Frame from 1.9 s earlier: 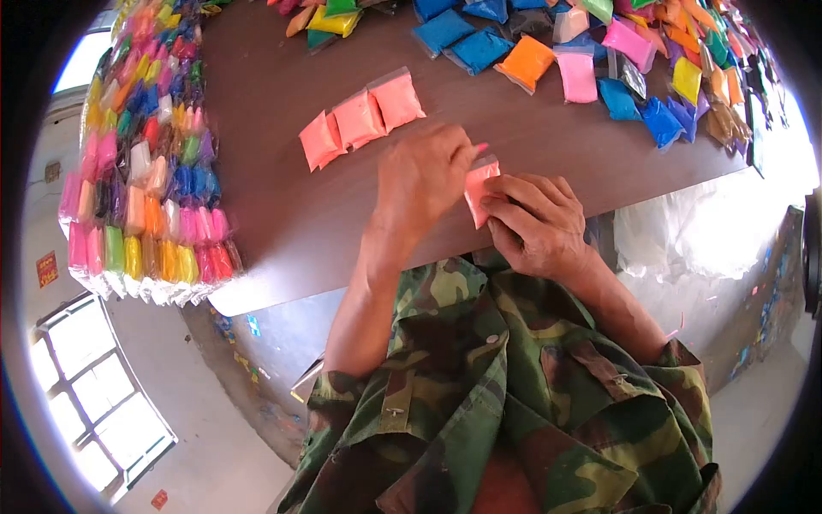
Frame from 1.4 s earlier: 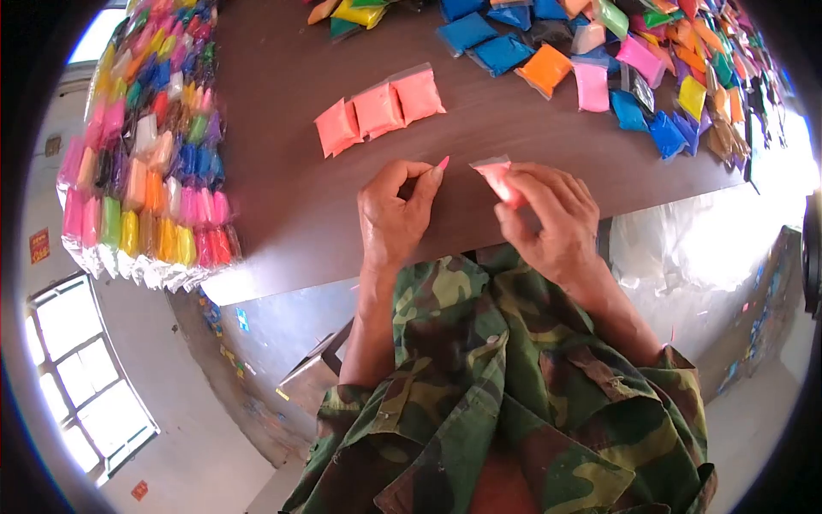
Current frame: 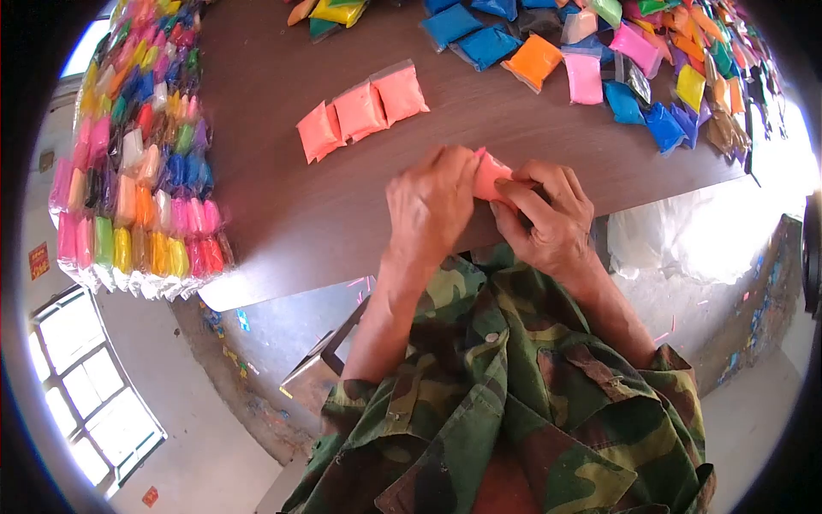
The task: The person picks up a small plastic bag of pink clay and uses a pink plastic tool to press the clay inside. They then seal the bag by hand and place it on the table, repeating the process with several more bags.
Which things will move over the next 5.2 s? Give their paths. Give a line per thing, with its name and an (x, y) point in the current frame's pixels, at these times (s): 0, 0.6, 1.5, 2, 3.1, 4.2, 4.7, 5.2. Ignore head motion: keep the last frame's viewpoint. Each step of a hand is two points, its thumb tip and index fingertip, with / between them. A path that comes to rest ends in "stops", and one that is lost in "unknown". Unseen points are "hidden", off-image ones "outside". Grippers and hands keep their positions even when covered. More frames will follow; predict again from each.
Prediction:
pink plastic clay tool: (480, 153) (489, 149) (467, 167) (458, 165) (366, 187) (340, 204) stops
small bag of pink clay: (492, 179) (497, 179) (497, 180) (496, 180) (494, 185) (435, 230) (443, 235) (392, 212)
left hand: (471, 163)/(467, 162) (477, 153)/(472, 152) (457, 178)/(453, 177) (452, 176)/(448, 175) (358, 200)/(350, 195) (437, 249)/(435, 240) (437, 262)/(440, 250) (373, 232)/(379, 215)
right hand: (503, 201)/(505, 190) (501, 200)/(505, 188) (494, 204)/(507, 190) (502, 197)/(510, 191) (506, 198)/(521, 160) (452, 215)/(439, 210) (446, 229)/(428, 214) (400, 203)/(390, 196)

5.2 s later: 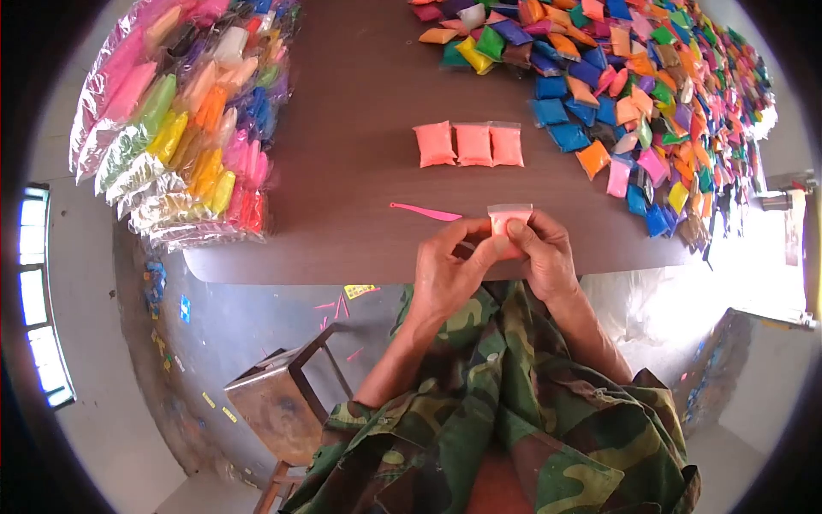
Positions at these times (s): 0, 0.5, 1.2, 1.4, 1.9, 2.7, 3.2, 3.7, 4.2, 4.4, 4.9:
small bag of pink clay: (509, 227) (509, 213) (549, 209) (554, 208) (583, 210) (586, 217) (564, 219) (552, 218) (549, 214) (542, 224) (542, 233)
left hand: (503, 236)/(496, 227) (510, 208)/(503, 208) (545, 225)/(532, 224) (549, 226)/(537, 224) (574, 231)/(567, 229) (585, 211)/(574, 206) (565, 230)/(552, 228) (554, 236)/(543, 228) (553, 228)/(540, 225) (542, 226)/(529, 223) (546, 226)/(538, 220)
right hand: (514, 223)/(499, 216) (516, 209)/(504, 204) (565, 209)/(551, 199) (570, 218)/(556, 202) (597, 216)/(583, 203) (593, 219)/(581, 209) (576, 212)/(565, 206) (563, 223)/(548, 217) (556, 225)/(541, 219) (550, 228)/(537, 223) (539, 238)/(535, 234)

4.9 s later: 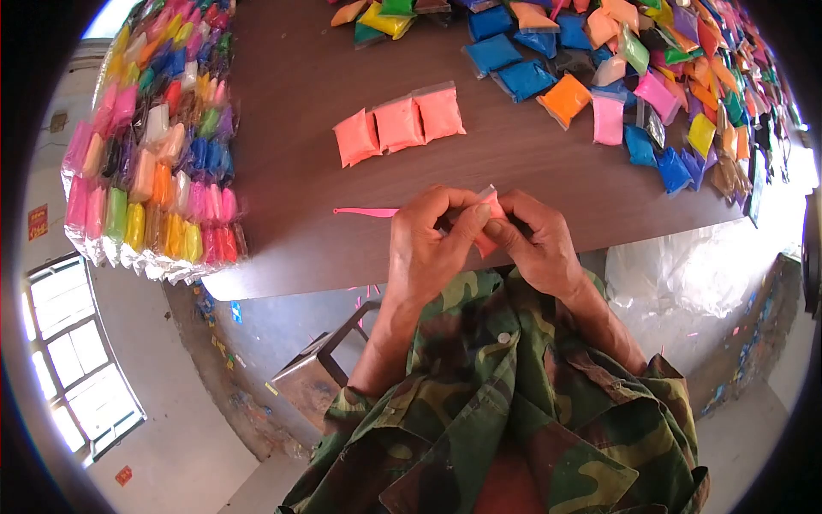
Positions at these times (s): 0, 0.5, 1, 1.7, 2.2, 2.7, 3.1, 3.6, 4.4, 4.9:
small bag of pink clay: (488, 218) (495, 231) (496, 228) (487, 228) (486, 216) (484, 225) (492, 228) (533, 198) (527, 201) (527, 201)
left hand: (486, 212)/(478, 204) (495, 217)/(483, 212) (487, 214)/(476, 213) (494, 225)/(486, 220) (490, 223)/(474, 221) (486, 221)/(475, 229) (471, 211)/(469, 230) (419, 196)/(405, 219) (346, 197)/(353, 216) (336, 198)/(353, 212)
right hand: (486, 225)/(486, 219) (491, 236)/(488, 218) (497, 232)/(489, 218) (495, 231)/(487, 226) (502, 225)/(489, 217) (493, 233)/(483, 226) (497, 240)/(496, 234) (542, 211)/(550, 192) (520, 161)/(494, 121) (505, 147)/(497, 120)

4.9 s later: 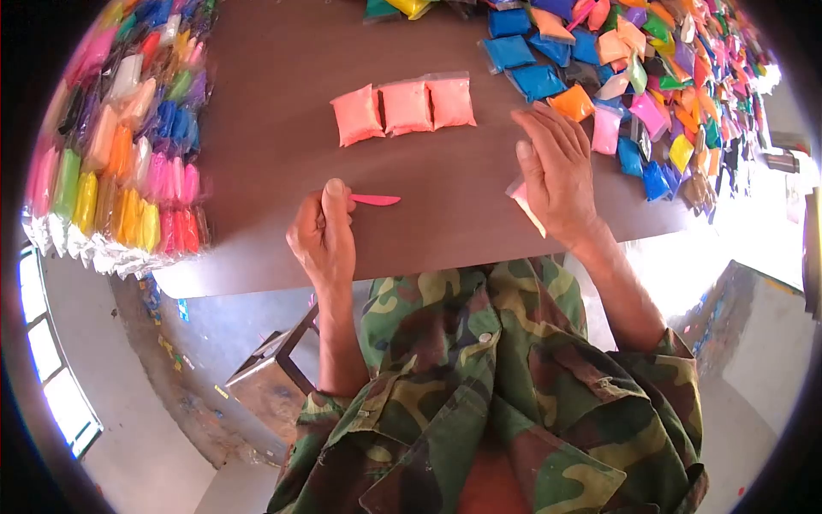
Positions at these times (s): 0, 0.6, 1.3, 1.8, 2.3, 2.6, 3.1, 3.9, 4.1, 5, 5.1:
small bag of pink clay: (523, 203) (519, 219) (454, 98) stops
small bag of pink clay: hidden hidden hidden hidden outside outside outside (609, 25) (564, 96) (532, 193) (535, 195)
left hand: (333, 180)/(345, 197) (337, 181)/(345, 197) (339, 183)/(344, 203) (336, 187)/(342, 206) (340, 190)/(340, 203) (341, 192)/(340, 205) (343, 189)/(340, 203) (348, 190)/(346, 200) (394, 202)/(381, 204) (521, 205)/(513, 194) (527, 206)/(520, 193)
right hand: (523, 144)/(519, 116) (535, 224)/(541, 204) (458, 97)/(475, 97) (462, 99)/(478, 101) (476, 6)/(478, 2) outside outside (601, 40)/(607, 21) (577, 119)/(575, 100) (536, 201)/(530, 184) (534, 204)/(531, 187)

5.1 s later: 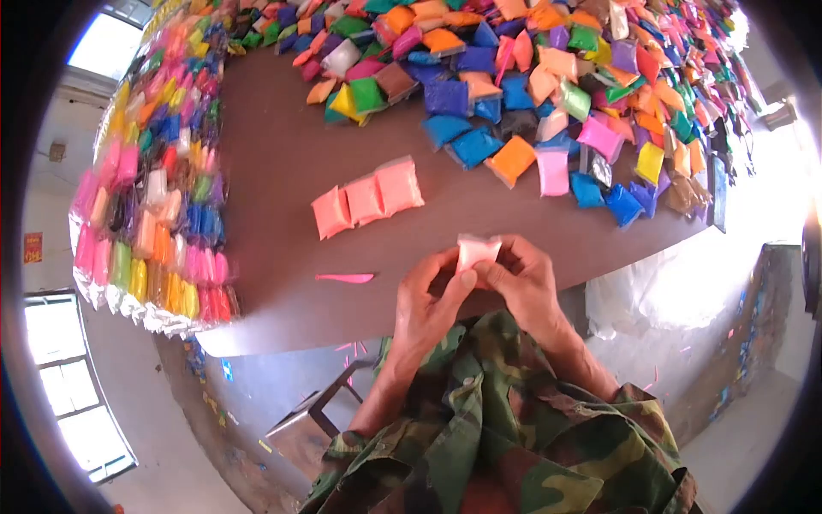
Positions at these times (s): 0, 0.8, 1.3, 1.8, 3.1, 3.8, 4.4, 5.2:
small bag of pink clay: (477, 256) (464, 273) (448, 256) (452, 263) (445, 276) (446, 276) (444, 280) (467, 259)
left hand: (466, 268)/(463, 257) (450, 254)/(458, 259) (436, 246)/(436, 251) (452, 264)/(449, 259) (445, 277)/(442, 283) (448, 284)/(447, 281) (443, 293)/(443, 284) (465, 277)/(455, 276)
right hand: (478, 264)/(477, 249) (471, 262)/(464, 253) (458, 270)/(456, 261) (462, 274)/(459, 269) (456, 276)/(451, 266) (451, 276)/(447, 266) (456, 280)/(451, 272) (481, 264)/(471, 261)

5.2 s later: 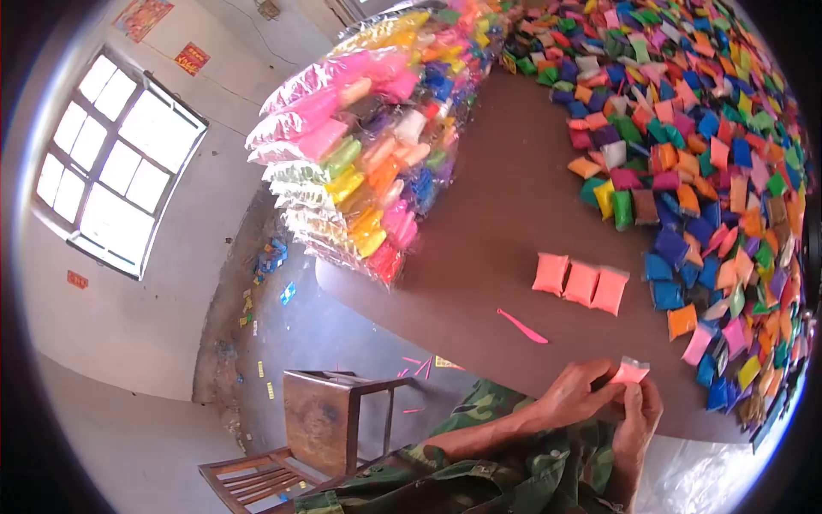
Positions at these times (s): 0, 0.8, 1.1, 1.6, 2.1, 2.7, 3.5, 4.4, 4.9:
small bag of pink clay: (629, 374) (584, 380) (550, 374) (568, 372) (592, 384) (604, 393) (605, 386) (608, 378) (603, 378)
left hand: (622, 386)/(611, 381) (577, 376)/(576, 369) (541, 368)/(544, 365) (563, 368)/(567, 357) (589, 379)/(590, 366) (603, 389)/(602, 379) (602, 384)/(602, 377) (600, 380)/(597, 367) (596, 386)/(594, 379)
right hand: (637, 383)/(624, 377) (593, 374)/(588, 375) (557, 364)/(557, 364) (571, 376)/(575, 380) (593, 394)/(596, 383) (606, 398)/(607, 384) (600, 390)/(603, 380) (609, 387)/(609, 376) (605, 389)/(607, 374)

